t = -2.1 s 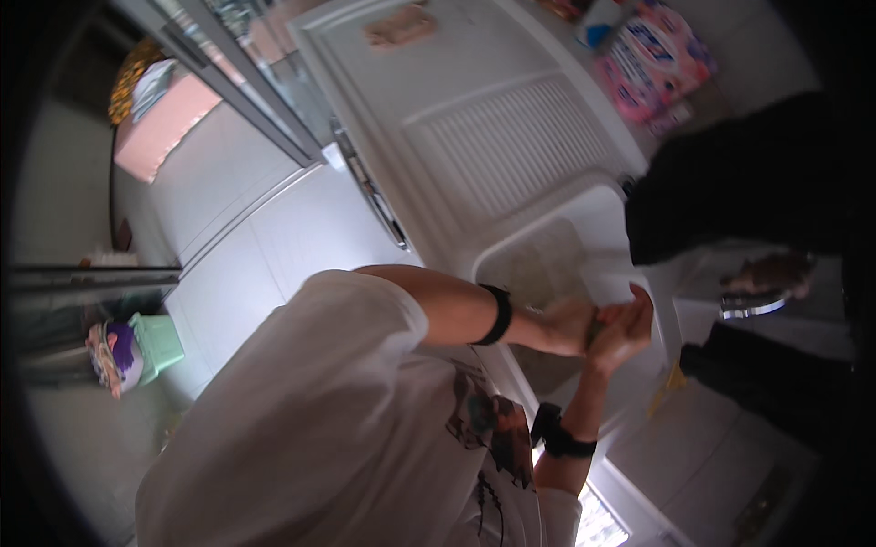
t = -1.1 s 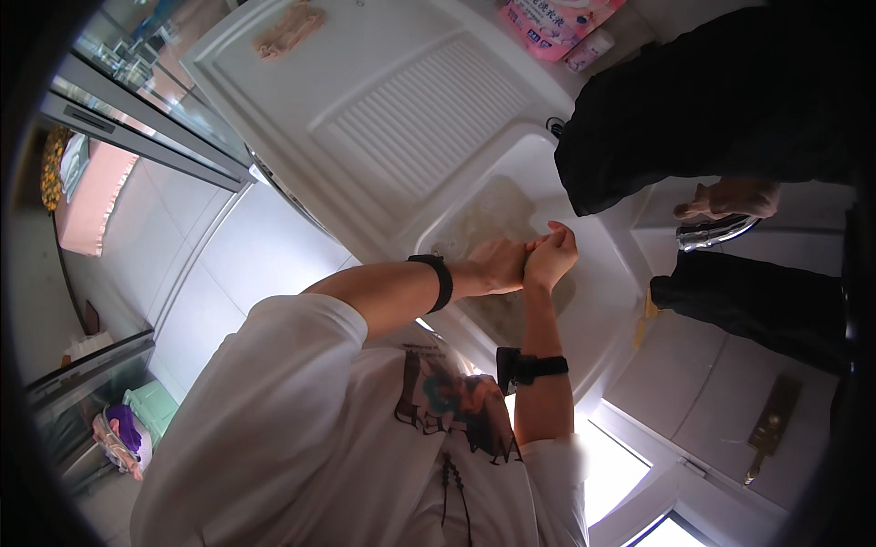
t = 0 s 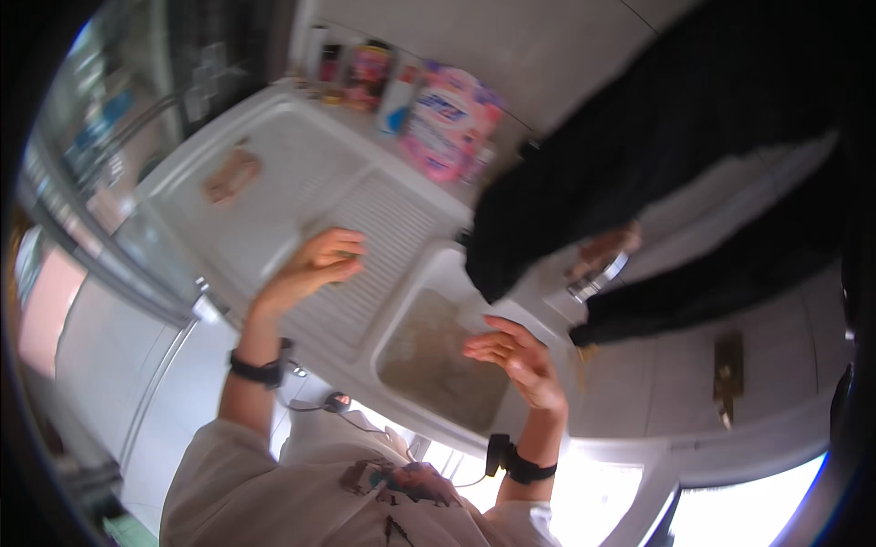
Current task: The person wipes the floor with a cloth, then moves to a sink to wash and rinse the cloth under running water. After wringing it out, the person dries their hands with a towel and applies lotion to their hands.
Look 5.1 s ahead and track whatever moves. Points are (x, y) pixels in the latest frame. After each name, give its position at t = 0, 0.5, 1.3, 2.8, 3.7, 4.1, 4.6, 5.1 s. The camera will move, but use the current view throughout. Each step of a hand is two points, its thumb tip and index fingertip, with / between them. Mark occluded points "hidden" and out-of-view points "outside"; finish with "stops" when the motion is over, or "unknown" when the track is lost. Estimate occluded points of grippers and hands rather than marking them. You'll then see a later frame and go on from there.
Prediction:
left hand: (355, 262)/(360, 237) (335, 346)/(364, 339) (132, 502)/(117, 491) unknown
right hand: (510, 364)/(490, 327) (473, 387)/(456, 355) (103, 355)/(99, 330) unknown

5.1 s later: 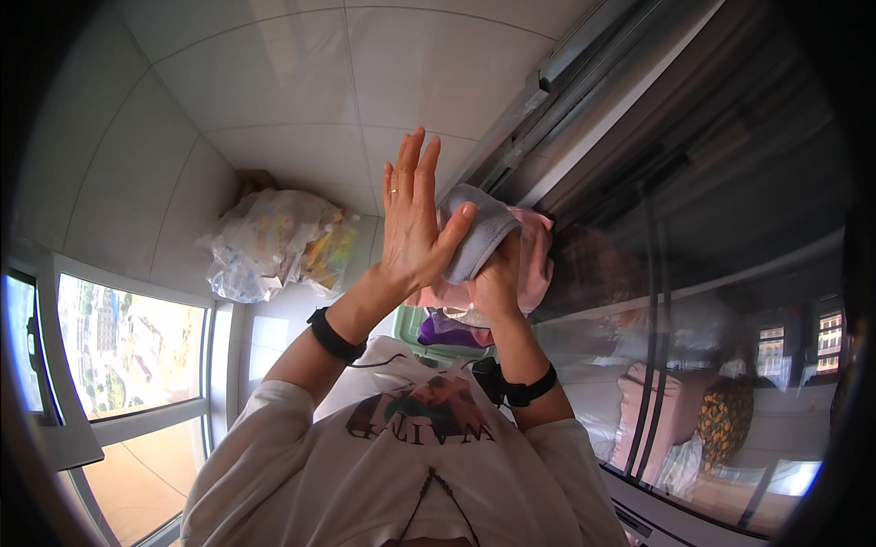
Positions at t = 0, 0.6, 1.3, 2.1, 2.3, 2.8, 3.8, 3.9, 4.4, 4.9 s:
gray towel: (478, 230) (493, 241) (378, 263) (474, 218) (465, 225) (443, 288) (472, 243) (477, 242) (477, 233) (486, 239)
left hand: (477, 211)/(435, 140) (493, 279)/(501, 115) (506, 198)/(495, 120) (441, 172)/(470, 205) (450, 189)/(480, 219) (442, 224)/(453, 223) (463, 181)/(479, 204) (462, 179)/(489, 204) (466, 202)/(495, 217) (481, 210)/(496, 222)
right hand: (468, 227)/(470, 208) (455, 258)/(475, 201) (486, 219)/(473, 175) (495, 203)/(462, 199) (489, 208)/(453, 199) (449, 235)/(452, 240) (481, 205)/(471, 201) (494, 204)/(480, 196) (478, 189)/(485, 191) (499, 193)/(509, 188)

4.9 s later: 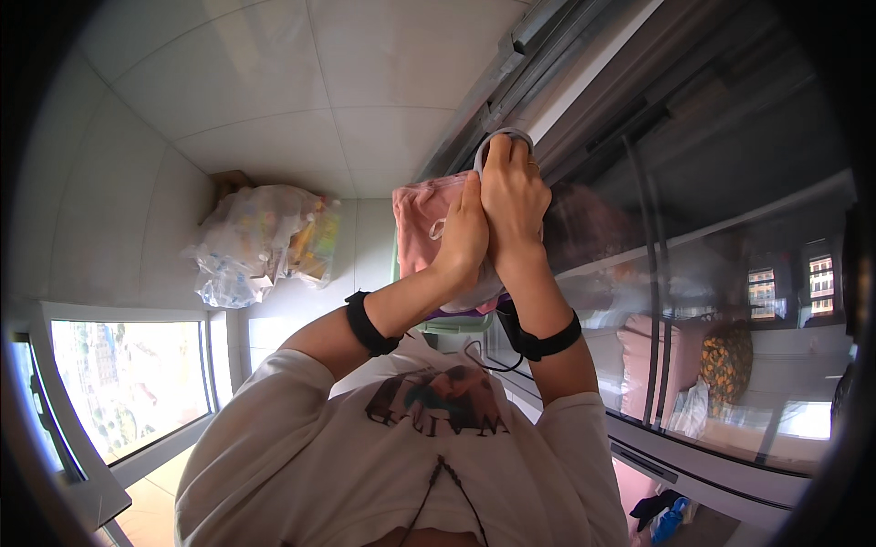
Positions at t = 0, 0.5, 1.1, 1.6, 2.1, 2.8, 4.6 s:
gray towel: (487, 205) (480, 161) (525, 203) (386, 204) (456, 209) (525, 248) hidden
left hand: (476, 177)/(491, 187) (520, 197)/(512, 182) (546, 121)/(529, 113) (466, 209)/(469, 182) (429, 230)/(436, 196) (439, 332)/(452, 303) unknown
right hand: (491, 158)/(501, 152) (601, 190)/(540, 148) (531, 200)/(568, 129) (434, 208)/(438, 161) (485, 168)/(474, 176) (509, 352)/(515, 335) outside

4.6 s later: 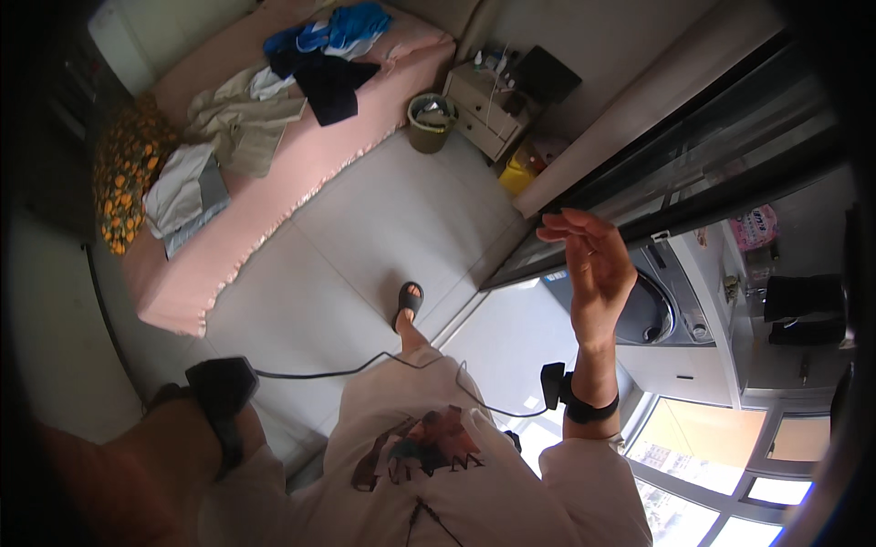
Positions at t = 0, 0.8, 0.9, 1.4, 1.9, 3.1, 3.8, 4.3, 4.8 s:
right hand: (568, 239)/(566, 218) (485, 44)/(484, 38) (481, 45)/(482, 40) (487, 90)/(491, 89) (514, 122)/(519, 130) (517, 127)/(514, 127) (515, 155)/(520, 161) stops

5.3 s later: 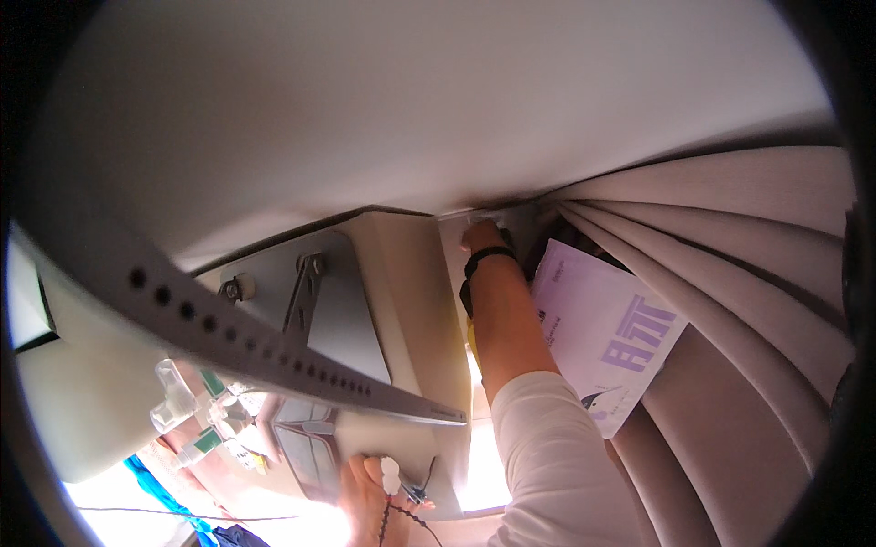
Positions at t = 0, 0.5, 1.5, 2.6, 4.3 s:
dark blue lotion pouch: (504, 238) (508, 296) hidden hidden hidden
left hand: (378, 478)/(371, 463) (421, 494)/(380, 464) unknown

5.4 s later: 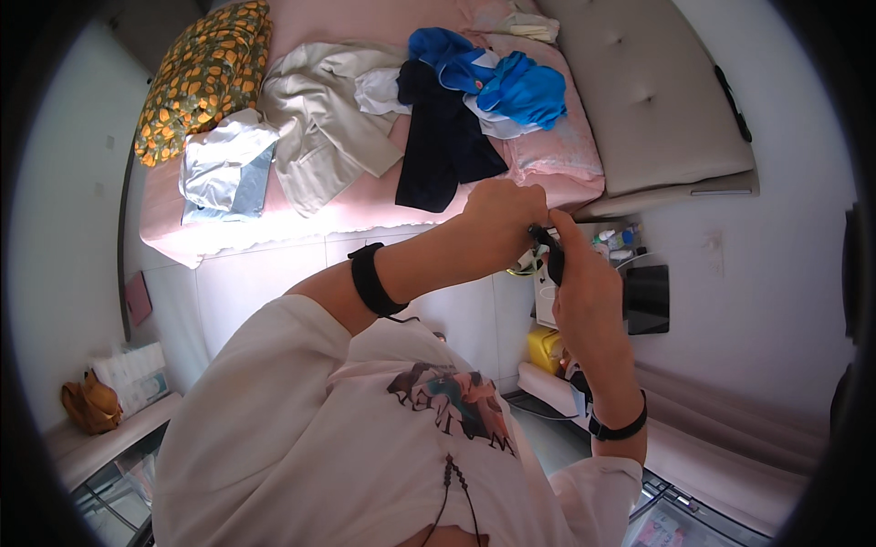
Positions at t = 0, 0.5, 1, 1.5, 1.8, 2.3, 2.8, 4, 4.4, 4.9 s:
dark blue lotion pouch: (552, 256) (563, 265) (556, 262) (564, 251) (551, 244) (522, 268) (518, 282) (506, 280) (539, 263) (533, 265)
left hand: (528, 229)/(531, 212) (532, 238)/(532, 223) (535, 236)/(535, 224) (552, 213)/(532, 214) (557, 197)/(530, 222) (547, 221)/(523, 205) (546, 232)/(526, 216) (512, 226)/(500, 216) (554, 202)/(519, 224) (552, 222)/(532, 230)
right hand: (564, 266)/(552, 217) (575, 263)/(571, 253) (577, 265)/(573, 255) (581, 257)/(580, 251) (552, 249)/(558, 244) (527, 267)/(530, 264) (522, 268)/(522, 275) (538, 291)/(538, 274) (541, 268)/(544, 259) (535, 257)/(533, 258)

